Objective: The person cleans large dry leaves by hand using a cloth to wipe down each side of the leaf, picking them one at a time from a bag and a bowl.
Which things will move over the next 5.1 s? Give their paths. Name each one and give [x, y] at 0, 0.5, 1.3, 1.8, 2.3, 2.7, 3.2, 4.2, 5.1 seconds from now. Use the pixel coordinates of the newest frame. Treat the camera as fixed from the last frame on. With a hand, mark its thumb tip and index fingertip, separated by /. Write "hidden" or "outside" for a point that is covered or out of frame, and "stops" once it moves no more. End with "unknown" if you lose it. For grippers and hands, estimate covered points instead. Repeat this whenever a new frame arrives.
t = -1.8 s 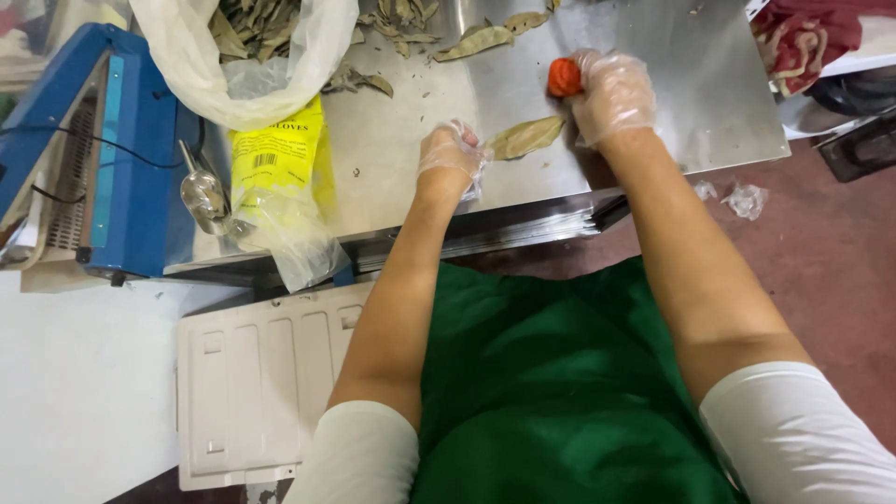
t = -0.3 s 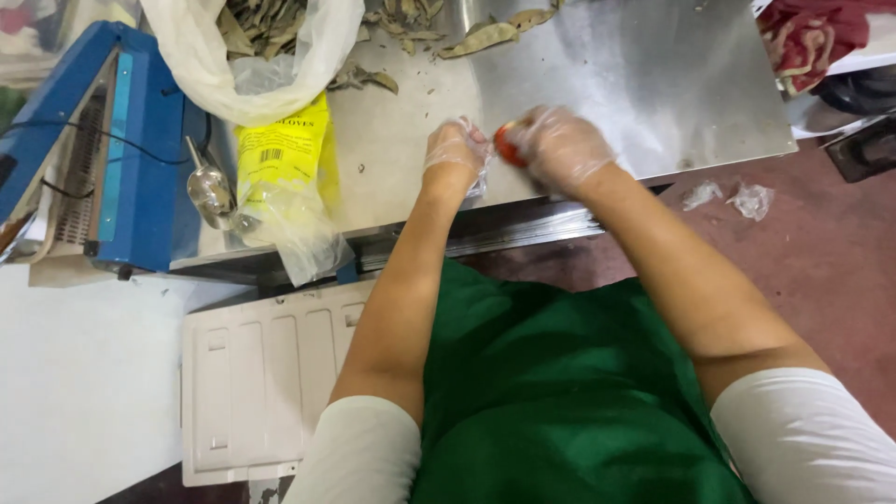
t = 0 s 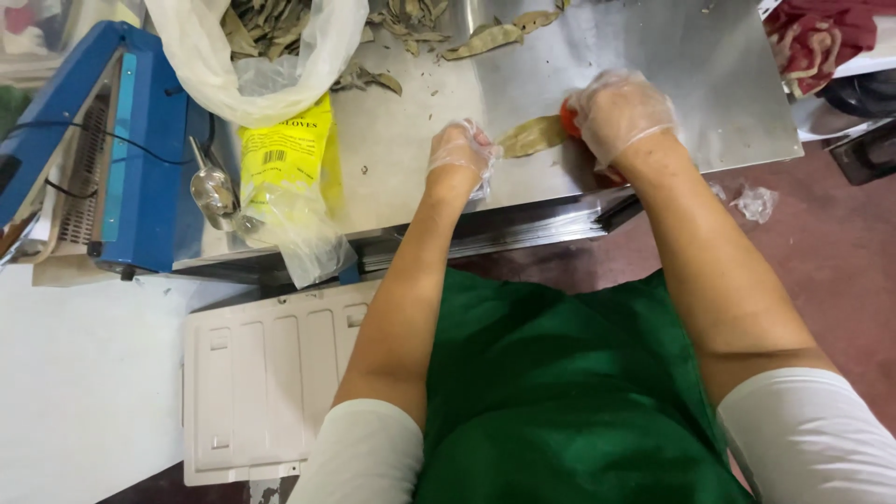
orange and yellow cloth: [574, 120] [548, 124] [581, 114] [594, 102] [590, 98] [580, 87] [574, 86] [623, 115] [623, 115]
flat yellowish dry leaf: [532, 136] [524, 138] [531, 133] [546, 94] hidden hidden hidden hidden hidden
left hand: [494, 152]/[485, 153] [493, 155]/[483, 150] [494, 157]/[488, 153] [501, 111]/[506, 117] outside [299, 10]/[293, 11] [264, 42]/[257, 33] [507, 128]/[498, 91] [513, 135]/[512, 131]
right hand: [600, 145]/[588, 121] [569, 151]/[565, 130] [593, 110]/[582, 99] [593, 98]/[596, 91] [591, 112]/[596, 91] [588, 78]/[595, 95] [579, 81]/[594, 91] [529, 131]/[527, 79] [524, 124]/[530, 102]

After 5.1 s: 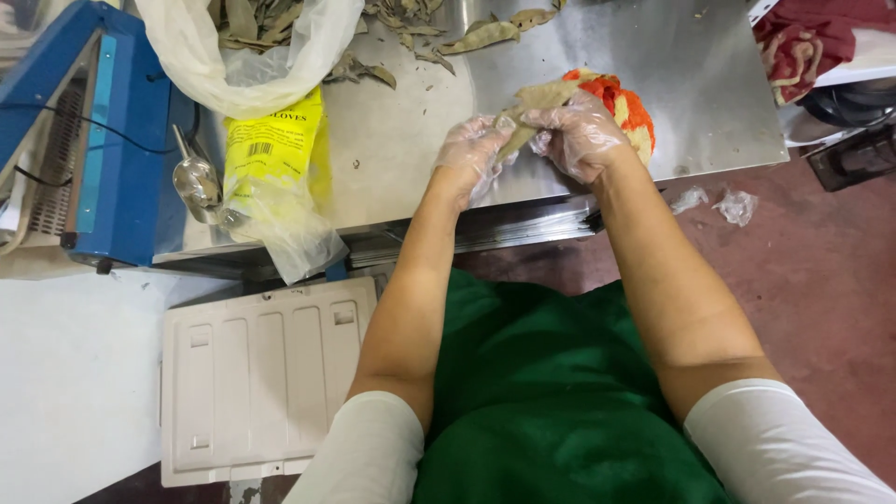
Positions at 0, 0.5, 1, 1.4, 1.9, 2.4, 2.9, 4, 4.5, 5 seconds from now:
orange and yellow cloth: [619, 109] [619, 109] [619, 109] [619, 109] [619, 109] [582, 91] [508, 121] [489, 125] [570, 80] [515, 94]
large curled dry leaf: [535, 109] [538, 113] [531, 116] [519, 116] [516, 116] [518, 120] [488, 137] hidden [526, 114] [509, 121]
left hand: [511, 129]/[510, 125] [526, 132]/[514, 128] [512, 130]/[504, 123] [500, 135]/[474, 117] [483, 133]/[469, 141] [488, 138]/[473, 157] [469, 140]/[466, 156] [463, 146]/[468, 150] [464, 143]/[467, 150] [468, 139]/[469, 145]
right hand: [524, 117]/[530, 95] [523, 118]/[535, 112] [520, 124]/[525, 100] [538, 106]/[534, 109] [544, 98]/[545, 119] [589, 113]/[586, 72] [498, 118]/[518, 126] [524, 138]/[500, 123] [600, 99]/[586, 79] [536, 97]/[532, 95]

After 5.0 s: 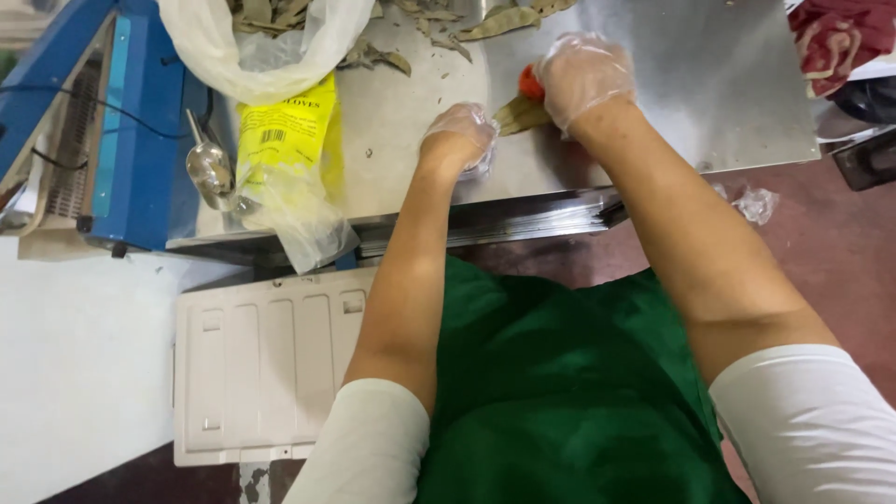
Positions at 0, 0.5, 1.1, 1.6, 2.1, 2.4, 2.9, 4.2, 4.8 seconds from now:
orange and yellow cloth: [533, 84] [511, 115] [641, 69] [655, 73] stops
large curled dry leaf: [526, 112] [540, 102] [558, 88] [536, 91] [526, 112] [527, 112] [533, 126] [549, 122] [553, 112]
left hand: [483, 131]/[484, 136] [484, 131]/[485, 141] [494, 94]/[488, 111] [493, 101]/[493, 84] [511, 102]/[482, 75] [513, 116]/[499, 93] [515, 102]/[508, 110] [513, 108]/[506, 119] [508, 105]/[508, 108]
right hand: [555, 87]/[550, 85] [543, 120]/[529, 107] [644, 74]/[644, 36] [547, 68]/[531, 68] [535, 113]/[526, 100] [543, 130]/[527, 90] [537, 93]/[544, 108] [548, 92]/[569, 99] [578, 43]/[576, 85]

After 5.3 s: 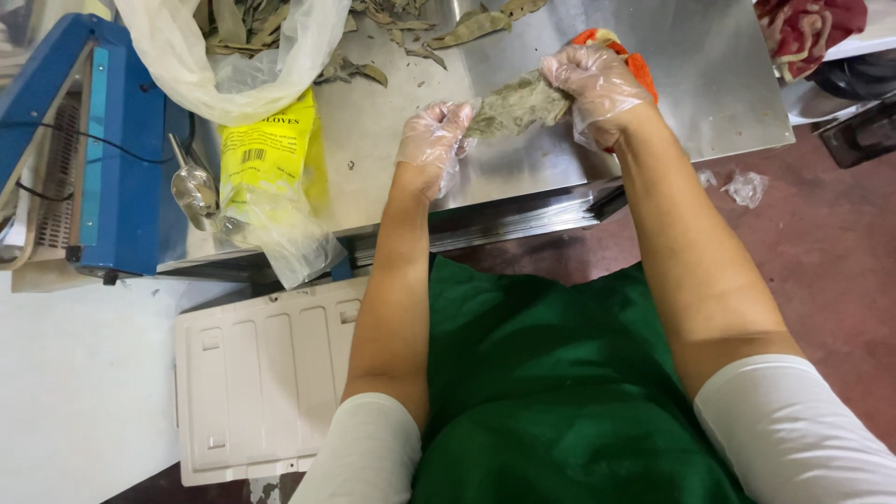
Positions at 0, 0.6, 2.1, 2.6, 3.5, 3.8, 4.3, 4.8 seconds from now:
orange and yellow cloth: [624, 64] [624, 64] [545, 72] [543, 94] [502, 99] [529, 103] [468, 139] [492, 108]
large curled dry leaf: [519, 106] [520, 110] [519, 117] [516, 123] [499, 127] [506, 122] [540, 92] [495, 130]
left hand: [468, 109]/[462, 117] [476, 111]/[471, 118] [478, 123]/[464, 134] [477, 126]/[464, 139] [476, 123]/[460, 133] [474, 128]/[467, 139] [449, 143]/[456, 150] [444, 150]/[449, 156]
right hand: [542, 64]/[548, 74] [533, 58]/[555, 87] [592, 125]/[554, 90] [570, 111]/[549, 99] [557, 139]/[526, 108] [564, 124]/[539, 105] [504, 145]/[487, 137] [552, 141]/[504, 119]

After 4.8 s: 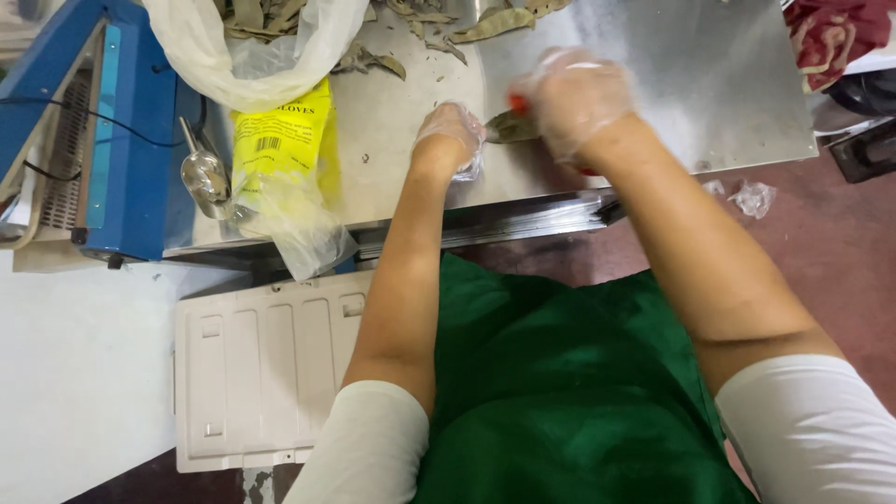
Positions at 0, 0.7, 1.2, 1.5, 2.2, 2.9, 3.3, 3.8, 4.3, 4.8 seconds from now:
orange and yellow cloth: [521, 102] [500, 131] [545, 92] [561, 119] [692, 91] [557, 86] [586, 86] [573, 90] [573, 85] [580, 103]
large curled dry leaf: [514, 126] [520, 124] [525, 123] [523, 122] [524, 104] [540, 94] [547, 90] stops
left hand: [460, 144]/[465, 150] [464, 142]/[466, 147] [454, 155]/[468, 147] [455, 158]/[457, 157] [467, 120]/[460, 109] [517, 119]/[531, 106] [546, 100]/[536, 83] [547, 108]/[538, 87] [546, 113]/[540, 93] [542, 117]/[539, 81]
right hand: [576, 140]/[528, 114] [541, 134]/[527, 149] [604, 117]/[559, 104] [572, 117]/[540, 102] [696, 38]/[717, 31] [582, 106]/[553, 85] [612, 99]/[571, 98] [608, 98]/[564, 100] [595, 101]/[567, 105] [600, 117]/[565, 111]

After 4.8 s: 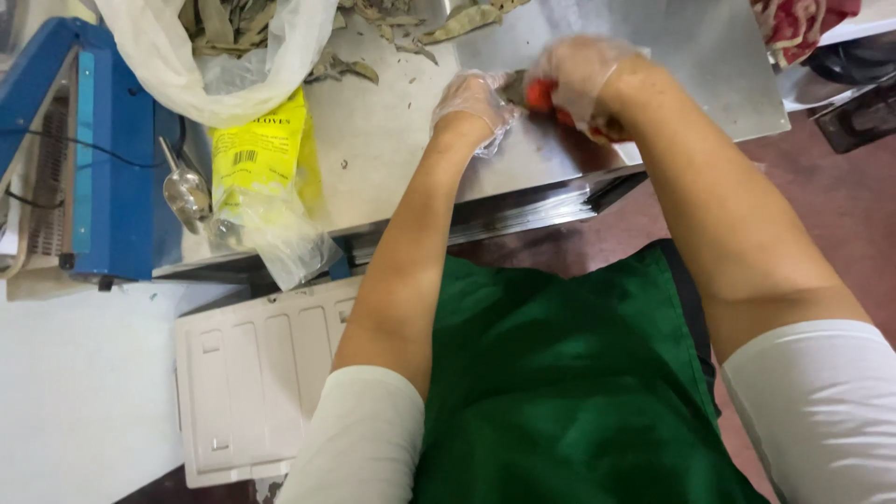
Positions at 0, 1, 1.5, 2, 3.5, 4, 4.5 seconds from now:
orange and yellow cloth: [549, 98] [486, 122] [492, 121] [511, 105] [510, 119] [493, 106] [590, 88]
large curled dry leaf: [515, 88] [518, 67] [500, 79] [486, 101] [487, 112] [484, 119] [486, 62]
left hand: [512, 115]/[507, 80] [460, 133]/[462, 147] [448, 124]/[450, 138] [466, 131]/[470, 137] [463, 135]/[474, 137] [469, 130]/[468, 140] [451, 111]/[450, 105]
right hand: [569, 111]/[535, 107] [509, 125]/[499, 113] [523, 130]/[496, 123] [516, 95]/[494, 93] [524, 124]/[496, 115] [510, 108]/[501, 106] [581, 86]/[583, 47]

